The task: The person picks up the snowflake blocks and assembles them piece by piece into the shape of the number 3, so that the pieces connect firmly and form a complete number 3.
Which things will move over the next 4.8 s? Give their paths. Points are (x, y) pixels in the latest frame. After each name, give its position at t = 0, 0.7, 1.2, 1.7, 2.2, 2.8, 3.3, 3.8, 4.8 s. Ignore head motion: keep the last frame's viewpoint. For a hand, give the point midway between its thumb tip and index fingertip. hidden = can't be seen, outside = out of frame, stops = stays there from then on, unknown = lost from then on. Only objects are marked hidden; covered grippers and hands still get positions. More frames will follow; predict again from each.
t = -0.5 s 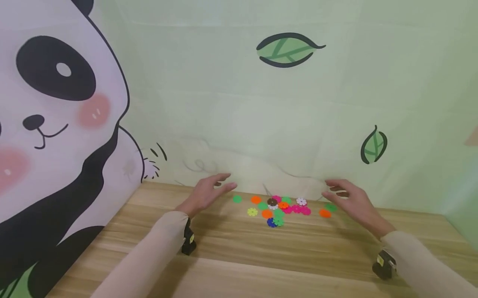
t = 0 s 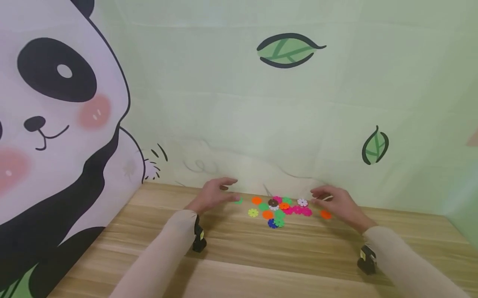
green snowflake block: (239, 202) (239, 202) (239, 199) (237, 199) (234, 198) (243, 196) (251, 196) (257, 201) (264, 210)
pink snowflake block: (307, 212) (307, 212) (307, 212) (308, 210) (305, 205) (302, 198) (296, 198) (290, 200) (276, 208)
left hand: (236, 186) (236, 192) (237, 194) (235, 197) (231, 194) (239, 192) (247, 191) (253, 195) (259, 204)
right hand: (303, 194) (297, 205) (297, 206) (301, 204) (299, 199) (298, 193) (294, 193) (287, 196) (275, 204)

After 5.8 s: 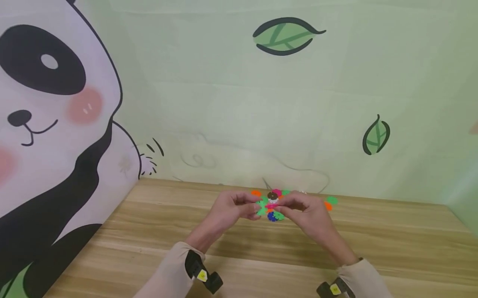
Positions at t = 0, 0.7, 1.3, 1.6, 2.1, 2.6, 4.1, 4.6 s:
green snowflake block: (262, 207) (263, 207) (260, 201) (256, 199) (257, 199) (258, 202) (262, 204) (262, 208)
pink snowflake block: (271, 206) (270, 208) (268, 207) (263, 209) (260, 208) (258, 212) (258, 217) (260, 219)
green snowflake block: (279, 216) (279, 216) (279, 216) (279, 216) (279, 216) (278, 214) (270, 200) (268, 201)

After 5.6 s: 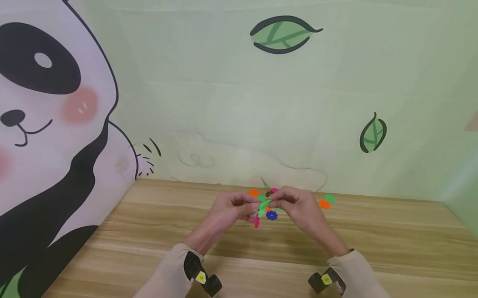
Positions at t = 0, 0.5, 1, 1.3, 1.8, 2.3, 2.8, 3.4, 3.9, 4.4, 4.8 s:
pink snowflake block: (257, 222) (267, 225) (265, 222) (264, 222) (265, 222) (265, 222) (264, 224) (258, 225) stops
pink snowflake block: hidden hidden hidden hidden (290, 198) (288, 201) (283, 198) (275, 195) (272, 195) stops
right hand: (264, 199) (263, 198) (276, 187) (281, 193) (280, 198) (283, 198) (280, 192) (271, 189) (269, 189) stops

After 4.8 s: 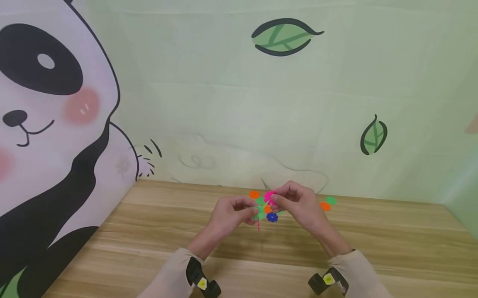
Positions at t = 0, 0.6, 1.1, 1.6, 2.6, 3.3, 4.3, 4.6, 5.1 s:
green snowflake block: (259, 215) (258, 216) (259, 219) (260, 225) (258, 226) (259, 226) (257, 229) stops
pink snowflake block: (258, 225) (261, 224) (264, 228) (266, 233) (265, 234) (266, 235) (265, 239) stops
green snowflake block: (258, 207) (259, 206) (262, 210) (261, 216) (258, 216) (258, 216) (258, 218) stops
pink snowflake block: (270, 197) (268, 195) (265, 200) (261, 206) (259, 207) stops
orange snowflake block: (282, 200) (282, 200) (282, 200) (282, 200) (282, 200) (282, 200) (270, 201) stops
right hand: (268, 193) (266, 191) (264, 196) (262, 198) (278, 193) (277, 195) (268, 196) (268, 197) (265, 199)

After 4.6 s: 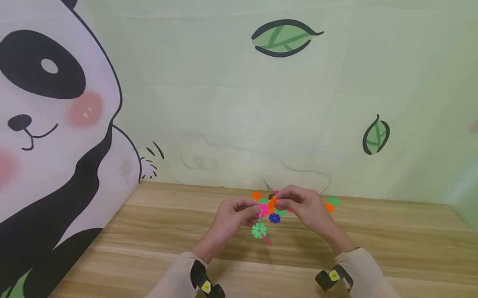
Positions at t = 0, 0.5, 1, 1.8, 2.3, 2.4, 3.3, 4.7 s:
green snowflake block: (259, 231) (259, 232) (257, 233) (269, 236) (273, 238) (273, 238) (271, 235) (269, 235)
pink snowflake block: (267, 241) (267, 242) (265, 244) (278, 242) (284, 242) (284, 242) (281, 239) (280, 239)
green snowflake block: (260, 220) (259, 221) (258, 222) (265, 226) stops
orange snowflake block: (273, 203) (270, 204) (267, 206) stops
green snowflake block: (282, 213) (282, 213) (282, 213) (282, 213) (282, 213) (282, 213) (282, 213) (277, 197)
right hand: (270, 197) (267, 200) (265, 202) (265, 200) (261, 203) (261, 202) (277, 199) (275, 191)

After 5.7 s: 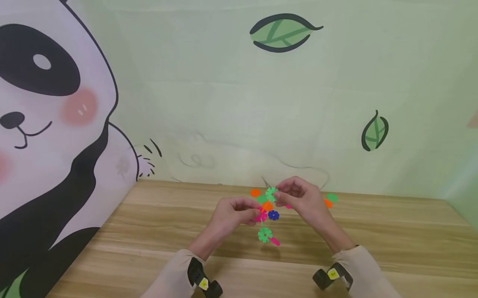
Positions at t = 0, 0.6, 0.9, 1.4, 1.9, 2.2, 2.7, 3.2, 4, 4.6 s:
green snowflake block: (265, 235) (261, 236) (258, 236) (257, 235) (263, 241) (265, 243) (261, 237) (259, 236) (262, 241) (266, 251)
pink snowflake block: (275, 242) (270, 244) (265, 245) (263, 245) (273, 247) (274, 247) (272, 240) (269, 240) (272, 245) (278, 254)
green snowflake block: (263, 225) (261, 225) (258, 225) (257, 224) (260, 232) (260, 234) (256, 229) (254, 229) (257, 234) (260, 240)
pink snowflake block: (261, 215) (261, 216) (260, 216) (259, 215) (257, 224) (257, 226) (252, 222) (250, 221) (252, 226) (255, 231)
orange snowflake block: (266, 206) (265, 207) (264, 207) (263, 207) (260, 215) (260, 218) (253, 214) (251, 213) (253, 217) (255, 221)
green snowflake block: (271, 195) (270, 196) (269, 198) (268, 198) (262, 203) (261, 206) (254, 204) (252, 203) (253, 208) (256, 210)
pink snowflake block: (289, 206) (289, 206) (289, 206) (289, 206) (289, 206) (289, 206) (289, 206) (289, 206) (287, 206) (271, 198)
left hand: (256, 206) (257, 205) (256, 204) (255, 204) (255, 203) (254, 203) (248, 199) (245, 198) (247, 201) (250, 204)
right hand: (270, 189) (268, 193) (268, 195) (266, 194) (262, 198) (260, 200) (281, 189) (284, 197) (282, 198) (267, 193)

